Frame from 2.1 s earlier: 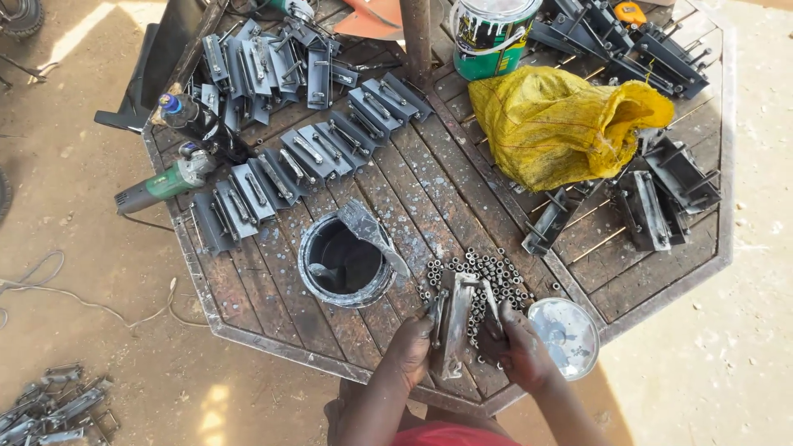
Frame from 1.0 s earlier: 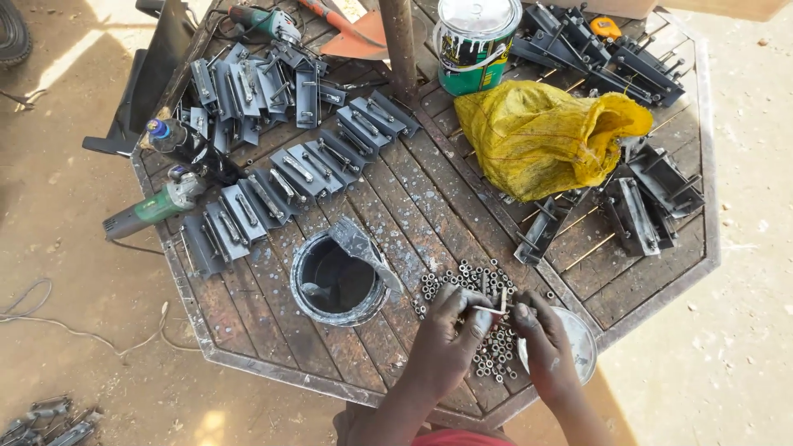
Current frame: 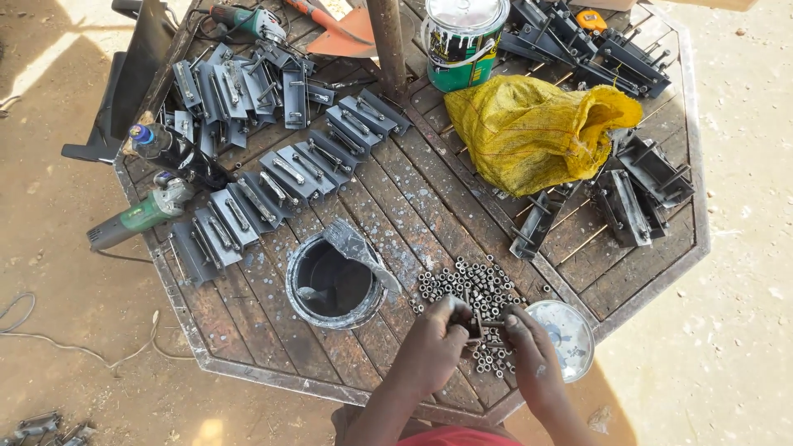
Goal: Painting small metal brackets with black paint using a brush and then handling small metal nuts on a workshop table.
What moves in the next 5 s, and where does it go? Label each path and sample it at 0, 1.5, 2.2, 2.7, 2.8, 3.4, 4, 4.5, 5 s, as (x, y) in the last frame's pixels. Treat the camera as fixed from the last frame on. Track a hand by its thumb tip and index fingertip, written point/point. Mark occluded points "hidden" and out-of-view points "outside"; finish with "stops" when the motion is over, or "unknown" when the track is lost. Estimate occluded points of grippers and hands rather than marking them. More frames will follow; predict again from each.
steel angle bracket with two holes: (475, 330) (478, 325) (473, 329) (473, 333) (474, 336) (474, 337) (467, 329) (467, 322) (439, 344)
long steel bolt: (493, 325) (485, 319) (482, 320) (480, 321) (481, 323) (482, 320) (478, 318) (476, 317) (494, 290)
long steel bolt: hidden hidden hidden hidden hidden hidden (482, 357) (457, 356) (437, 355)
left hand: (463, 328)/(474, 326) (484, 337)/(465, 304) (479, 343)/(457, 308) (482, 341)/(455, 305) (474, 342)/(456, 309) (475, 341)/(454, 303) (466, 342)/(451, 303) (456, 336)/(451, 320) (421, 329)/(422, 327)
right hand: (507, 320)/(502, 341) (505, 315)/(501, 342) (500, 319)/(494, 341) (499, 319)/(494, 342) (498, 321)/(496, 344) (498, 319)/(489, 334) (495, 318)/(488, 338) (489, 318)/(487, 342) (507, 300)/(500, 301)

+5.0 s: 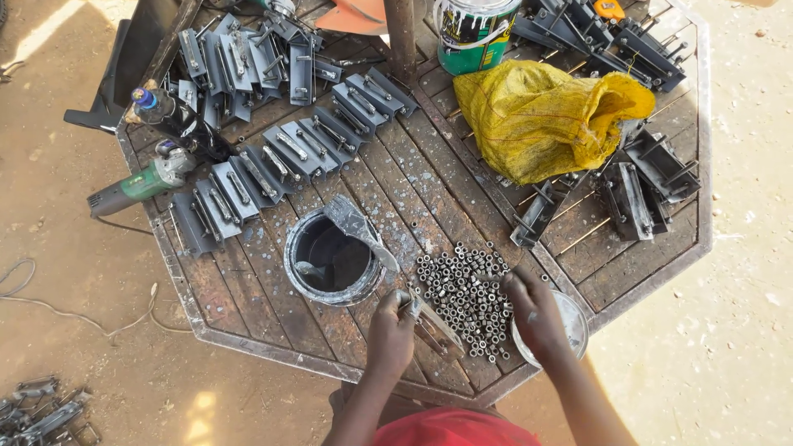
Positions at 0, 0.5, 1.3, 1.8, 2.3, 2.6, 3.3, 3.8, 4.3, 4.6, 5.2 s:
steel angle bracket with two holes: (434, 325) (434, 310) (449, 311) (409, 327) (304, 295) (257, 303) (262, 210) (268, 216) (283, 219) (290, 237) (293, 244)
paint-covered brush: (362, 232) (362, 232) (362, 232) (362, 232) (362, 232) (357, 234) (321, 217) (326, 243) (344, 246) (350, 245) (310, 233)
long steel bolt: (492, 278) (486, 217) stops
long steel bolt: (431, 338) (440, 324) (453, 301) (507, 223) (505, 210) stops
left hand: (416, 310)/(418, 308) (431, 297)/(430, 299) (449, 320)/(442, 323) (404, 330)/(402, 320) (307, 320)/(311, 295) (248, 304)/(260, 304) (249, 245)/(258, 232) (239, 242)/(252, 237) (250, 244)/(267, 235) (249, 244)/(267, 246) (254, 246)/(268, 263)
right hand: (504, 284)/(497, 285) (435, 337)/(447, 308) (454, 319)/(464, 324) (493, 257)/(501, 251) (390, 300)/(393, 288) (371, 267)/(394, 250) (334, 235)/(334, 224) (330, 254)/(333, 241) (358, 251)/(359, 256) (371, 252)/(369, 246) (336, 237)/(329, 233)

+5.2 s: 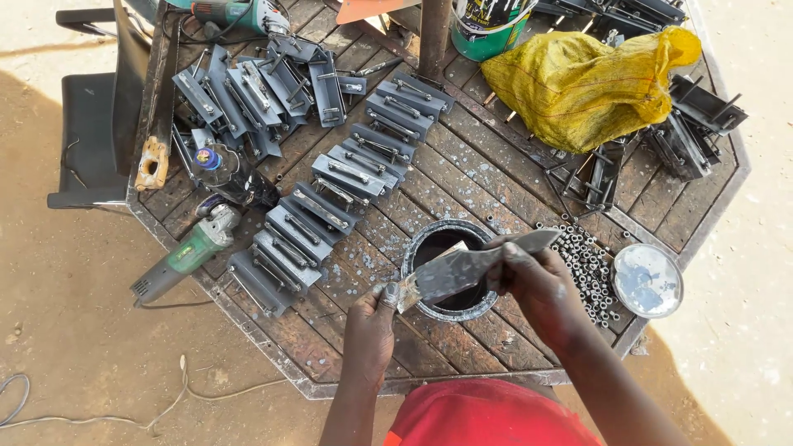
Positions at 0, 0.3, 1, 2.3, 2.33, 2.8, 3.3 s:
paint-covered brush: (488, 258) (503, 244) (510, 239) (509, 247) (506, 250) (531, 243) (496, 309)
left hand: (393, 287)/(408, 300) (381, 291)/(392, 305) (384, 293)/(390, 287) (396, 289)/(400, 296) (396, 288)/(400, 294) (401, 297)/(410, 300) (395, 302)/(404, 299)
right hand: (508, 255)/(489, 252) (518, 242)/(508, 238) (519, 242)/(511, 237) (512, 267)/(512, 251) (507, 272)/(508, 258) (536, 252)/(528, 244) (504, 319)/(485, 309)

